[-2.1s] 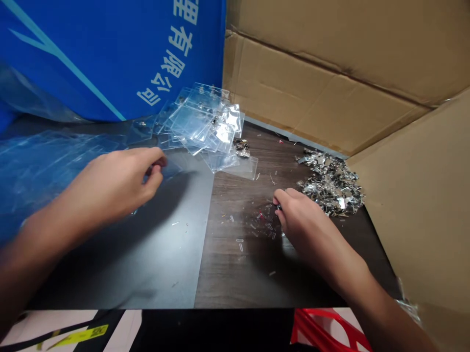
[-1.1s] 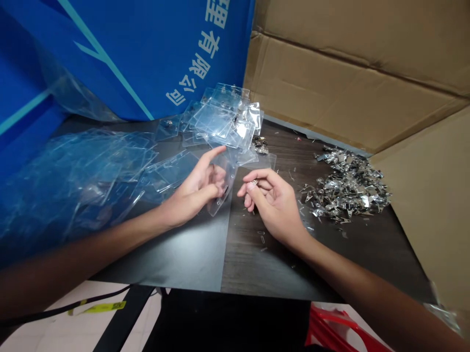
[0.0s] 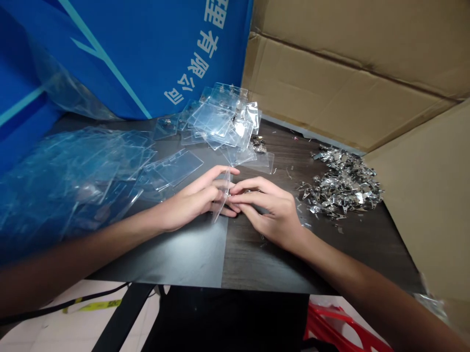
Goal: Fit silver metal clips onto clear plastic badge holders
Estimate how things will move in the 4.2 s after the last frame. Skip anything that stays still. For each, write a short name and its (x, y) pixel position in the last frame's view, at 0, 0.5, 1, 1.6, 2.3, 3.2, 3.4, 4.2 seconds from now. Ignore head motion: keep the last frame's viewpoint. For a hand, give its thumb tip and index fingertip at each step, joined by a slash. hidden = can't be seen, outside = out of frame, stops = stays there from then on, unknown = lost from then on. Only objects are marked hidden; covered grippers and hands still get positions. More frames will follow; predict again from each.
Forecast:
clear plastic badge holder: (222, 195) (224, 194) (223, 189) (223, 189) (223, 189) (221, 189) (222, 190) (217, 184)
left hand: (229, 197)/(239, 174) (233, 197)/(238, 173) (231, 191)/(232, 164) (232, 190)/(230, 164) (235, 190)/(233, 163) (238, 198)/(225, 166) (238, 197)/(228, 168) (238, 199)/(228, 170)
right hand: (238, 199)/(227, 203) (239, 197)/(231, 201) (239, 197)/(231, 202) (240, 195)/(235, 198) (234, 201)/(240, 199) (234, 200)/(236, 194) (234, 201)/(236, 195) (232, 200)/(234, 198)

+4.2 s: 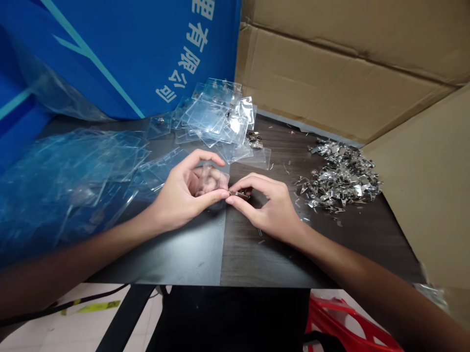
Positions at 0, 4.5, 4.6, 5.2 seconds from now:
clear plastic badge holder: hidden (155, 185) (155, 185) (178, 163)

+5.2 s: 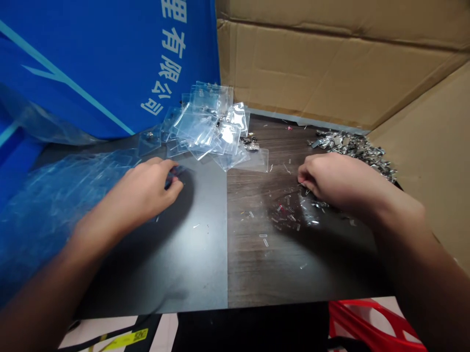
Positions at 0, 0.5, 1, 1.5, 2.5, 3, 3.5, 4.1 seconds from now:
clear plastic badge holder: (173, 177) (201, 179) (219, 195) (224, 200) (224, 209) (216, 204) (217, 204) (219, 203)
silver metal clip: (302, 183) (280, 163) (245, 198) (242, 202) (248, 209) (246, 211) (246, 210) (251, 210)
left hand: (178, 176)/(178, 168) (196, 166)/(205, 166) (224, 193)/(217, 171) (235, 201)/(223, 162) (231, 201)/(229, 175) (228, 204)/(224, 167) unknown
right hand: (310, 177)/(309, 187) (290, 167)/(278, 166) (246, 200)/(245, 201) (239, 208)/(238, 211) (233, 220)/(235, 223) (237, 219)/(228, 223) (239, 218)/(232, 223) (240, 213)/(234, 221)

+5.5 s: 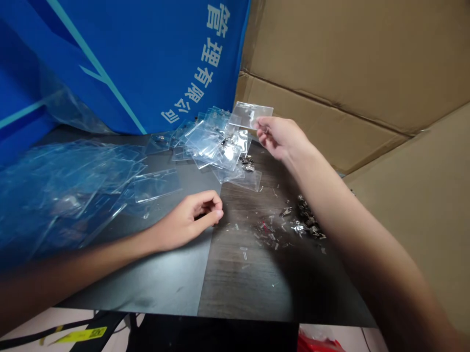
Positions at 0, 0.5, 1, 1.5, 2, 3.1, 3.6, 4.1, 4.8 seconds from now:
clear plastic badge holder: (252, 116) (239, 142) (260, 165) stops
clear plastic badge holder: (156, 185) (156, 185) (156, 185) hidden hidden hidden (162, 186) (197, 214) (228, 239)
silver metal clip: hidden hidden hidden hidden hidden hidden hidden (283, 212) (248, 218)
left hand: (228, 213)/(218, 219) (226, 216)/(217, 223) (202, 200)/(200, 195) (201, 198)/(206, 179) (208, 193)/(216, 177) (207, 209)/(207, 207) (170, 195)/(170, 178) (189, 228)/(203, 201) (230, 223)/(237, 212)
right hand: (254, 126)/(254, 123) (244, 140)/(240, 144) (287, 180)/(287, 186) (281, 188)/(280, 183) (256, 182)/(254, 174) (265, 198)/(263, 205) (291, 215)/(286, 209) (285, 215)/(284, 213) (245, 213)/(242, 230)

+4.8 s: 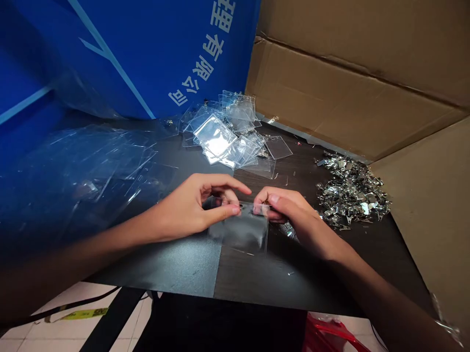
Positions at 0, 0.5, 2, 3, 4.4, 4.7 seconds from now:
clear plastic badge holder: (246, 227) (224, 209) (223, 208) (227, 199) (236, 208) (235, 205)
silver metal clip: (264, 205) (273, 220) hidden (272, 199) (254, 218) (254, 219)
left hand: (245, 210)/(251, 199) (248, 194)/(245, 191) (238, 203)/(259, 191) (236, 205)/(241, 170) (242, 211)/(242, 180) (247, 215)/(242, 179)
right hand: (261, 200)/(257, 217) (249, 216)/(249, 223) (274, 183)/(267, 188) (254, 202)/(249, 192) (244, 223)/(243, 229) (244, 225)/(248, 233)

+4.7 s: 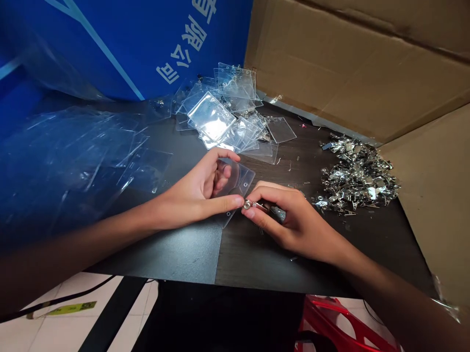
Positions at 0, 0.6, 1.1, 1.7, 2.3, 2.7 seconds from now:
clear plastic badge holder: (234, 189) (231, 187) (232, 187) (234, 188) (248, 180) (260, 157)
silver metal clip: (255, 205) (253, 203) (252, 204) (261, 203) (251, 164) (256, 151)
left hand: (248, 201)/(242, 163) (244, 201)/(237, 158) (245, 199)/(236, 158) (250, 200)/(240, 161) (245, 176)/(222, 172) (244, 175)/(228, 185)
right hand: (244, 213)/(248, 220) (243, 212)/(245, 219) (242, 215)/(246, 218) (251, 206)/(259, 218) (261, 178)/(257, 159) (269, 158)/(268, 157)

